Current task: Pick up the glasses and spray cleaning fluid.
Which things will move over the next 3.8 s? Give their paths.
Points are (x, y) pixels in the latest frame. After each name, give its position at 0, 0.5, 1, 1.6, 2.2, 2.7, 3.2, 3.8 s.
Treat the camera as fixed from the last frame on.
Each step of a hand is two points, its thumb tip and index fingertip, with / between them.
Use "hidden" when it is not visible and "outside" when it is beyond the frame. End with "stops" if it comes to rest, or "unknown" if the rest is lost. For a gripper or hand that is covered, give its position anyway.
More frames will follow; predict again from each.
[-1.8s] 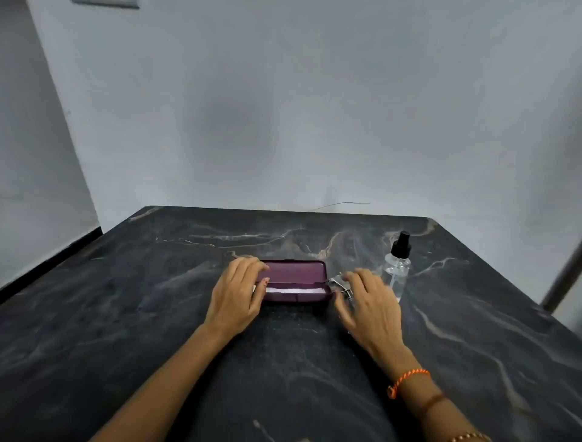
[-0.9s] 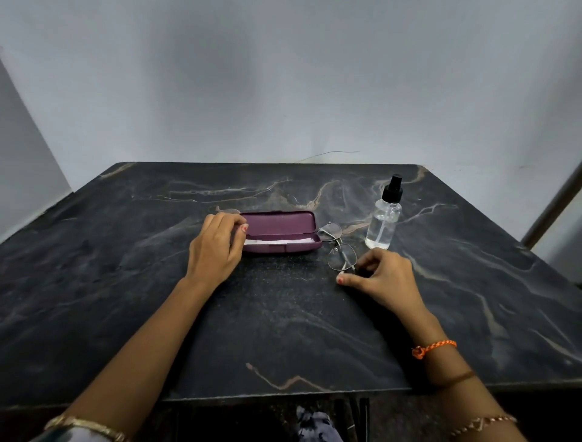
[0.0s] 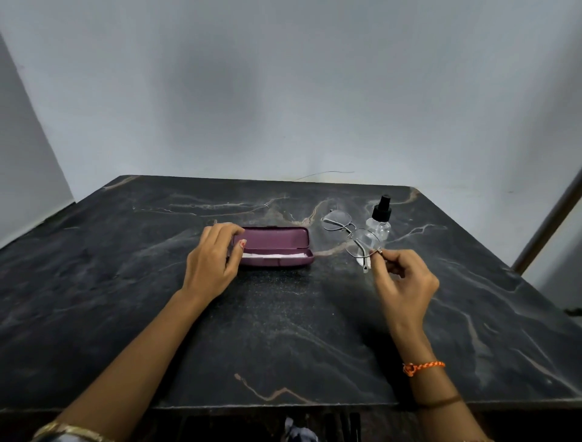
metal-framed glasses: (350, 237) (303, 192) (298, 192) (290, 189) (289, 181) (302, 189) (311, 190) (319, 194)
left hand: (243, 239)/(241, 233) (247, 188)/(270, 181) (259, 185)/(264, 187) (246, 184)/(252, 184) (239, 171)/(242, 168) (259, 188)/(262, 187) (266, 198)/(266, 182) (265, 198)/(269, 191)
right hand: (376, 253)/(373, 255) (335, 207)/(336, 202) (333, 201)/(336, 193) (327, 200)/(330, 193) (332, 195)/(336, 181) (348, 191)/(352, 180) (354, 193)/(358, 182) (360, 190)/(367, 183)

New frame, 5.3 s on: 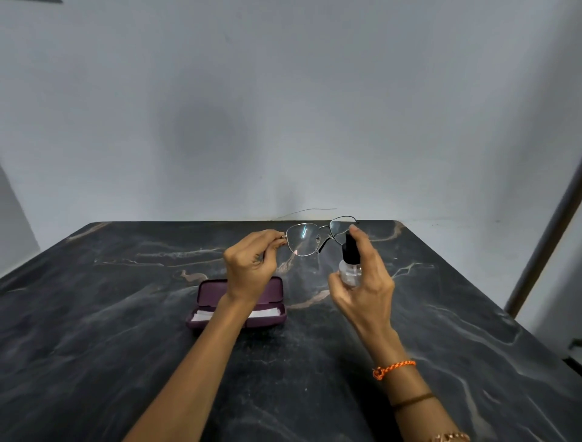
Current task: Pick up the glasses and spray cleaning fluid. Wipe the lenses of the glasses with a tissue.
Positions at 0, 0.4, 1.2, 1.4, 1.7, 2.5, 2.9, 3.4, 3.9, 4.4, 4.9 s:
metal-framed glasses: (323, 234) (327, 241) (331, 237) (333, 238) (331, 237) (319, 228) (310, 214) (312, 220) (267, 210) (229, 199) (249, 206)
clear spray bottle with black nozzle: (351, 271) (345, 272) (351, 269) (352, 270) (356, 270) (375, 269) (354, 277) (351, 281) stops
left hand: (280, 236)/(281, 236) (284, 242)/(286, 240) (290, 240)/(291, 235) (292, 239)/(293, 238) (287, 239)/(291, 238) (274, 232)/(277, 231) (265, 225)/(265, 218) (267, 228)/(267, 221) (223, 220)/(221, 212) (182, 206)/(183, 202) (202, 209)/(203, 209)
right hand: (336, 272)/(349, 225) (330, 271)/(345, 223) (335, 271)/(350, 223) (338, 271)/(350, 226) (341, 273)/(358, 224) (361, 268)/(385, 223) (338, 274)/(372, 234) (333, 271)/(367, 238) (317, 277)/(327, 256) (270, 308)/(276, 301) (267, 311)/(276, 308)

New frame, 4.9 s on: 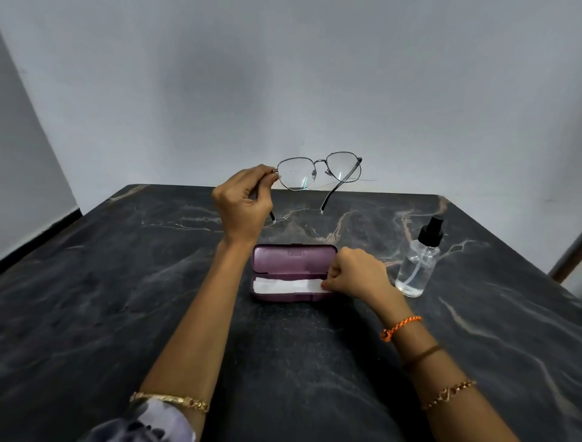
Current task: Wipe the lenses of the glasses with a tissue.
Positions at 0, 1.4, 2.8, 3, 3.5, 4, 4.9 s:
metal-framed glasses: (320, 170) (357, 201) (349, 205) (347, 206) (348, 206) (356, 212) (343, 208)
white tissue: (291, 286) (396, 216) (372, 201) (373, 204) (370, 207) (382, 209) (370, 215)
left hand: (269, 172)/(271, 171) (307, 195)/(310, 196) (300, 199)/(304, 204) (297, 197)/(303, 203) (295, 198)/(303, 202) (307, 197)/(311, 201) (300, 194)/(298, 196)
right hand: (325, 280)/(333, 278) (417, 213)/(395, 204) (373, 209)/(374, 203) (377, 207)/(378, 204) (371, 207)/(369, 199) (388, 203)/(378, 207) (364, 212)/(367, 206)

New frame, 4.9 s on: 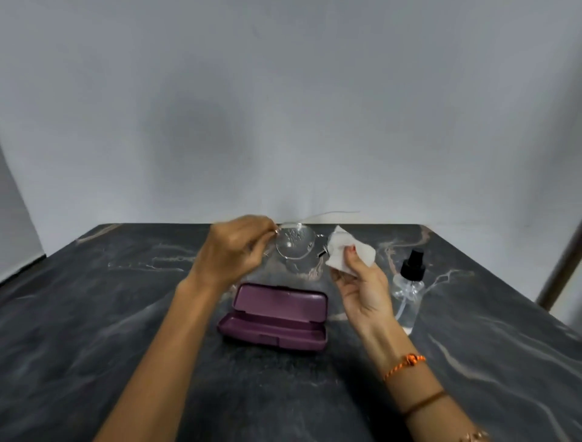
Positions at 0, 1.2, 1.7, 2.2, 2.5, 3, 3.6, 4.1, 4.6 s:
metal-framed glasses: (319, 243) (323, 266) (332, 266) (325, 263) (327, 265) (321, 262) (316, 267) (315, 261) (314, 266)
white tissue: (347, 251) (350, 259) (363, 252) (358, 253) (358, 248) (358, 249) (347, 264) (356, 253) (342, 262)
left hand: (273, 231)/(272, 233) (265, 274)/(269, 271) (271, 284)/(280, 283) (262, 270)/(268, 272) (260, 272)/(268, 272) (250, 271)/(261, 272) (249, 268)/(257, 268) (244, 267)/(254, 269) (250, 268)/(255, 266)
right hand: (343, 247)/(345, 240) (335, 253)/(342, 247) (354, 242)/(355, 245) (349, 241)/(353, 246) (348, 240)/(352, 239) (353, 239)/(352, 241) (332, 257)/(338, 250) (349, 242)/(350, 245) (329, 255)/(333, 247)

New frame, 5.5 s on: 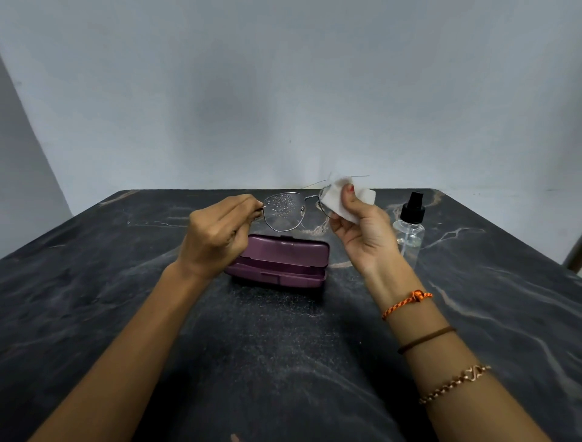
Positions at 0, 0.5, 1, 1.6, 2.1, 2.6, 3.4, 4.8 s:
metal-framed glasses: (310, 205) (306, 197) (288, 175) (298, 186) (304, 187) (317, 199) (322, 198) (328, 195)
white tissue: (346, 199) (354, 197) (324, 211) (311, 213) (315, 212) (304, 214) (308, 204) (304, 208)
left hand: (249, 206)/(252, 205) (250, 197)/(251, 204) (243, 196)/(243, 194) (255, 206)/(255, 205) (263, 210)/(262, 212) (268, 214)/(269, 215) (270, 207)/(268, 209) (268, 211)/(272, 209)
right hand: (340, 186)/(342, 188) (352, 185)/(347, 193) (331, 197)/(323, 207) (327, 198)/(306, 200) (304, 202)/(297, 193) (288, 205)/(285, 202) (301, 201)/(306, 203) (288, 212)/(291, 203)

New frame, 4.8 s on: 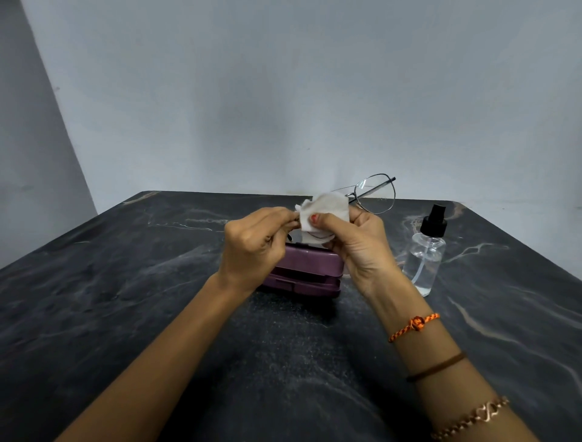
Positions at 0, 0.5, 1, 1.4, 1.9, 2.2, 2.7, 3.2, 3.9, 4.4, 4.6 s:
metal-framed glasses: (347, 205) (345, 215) (348, 212) (346, 210) (345, 207) (344, 213) (347, 220) (344, 208) (345, 218) (346, 207) (313, 192)
white tissue: (323, 217) (320, 219) (328, 223) (323, 223) (327, 221) (319, 222) (324, 224) (322, 227) (320, 227) (326, 229) (342, 227)
left hand: (286, 218)/(290, 216) (279, 223)/(288, 216) (287, 224)/(291, 219) (281, 221)/(287, 216) (286, 226)/(293, 222) (276, 221)/(285, 215) (285, 226)/(293, 221) (281, 219)/(287, 215) (278, 223)/(290, 221) (288, 219)/(292, 218) (254, 201)/(257, 199)
right hand: (306, 220)/(310, 211) (306, 217)/(313, 206) (311, 213)/(317, 206) (304, 219)/(308, 208) (313, 214)/(316, 206) (307, 214)/(307, 205) (307, 213)/(312, 206) (306, 222)/(310, 209) (296, 224)/(303, 212) (307, 229)/(308, 216) (328, 218)/(333, 211)

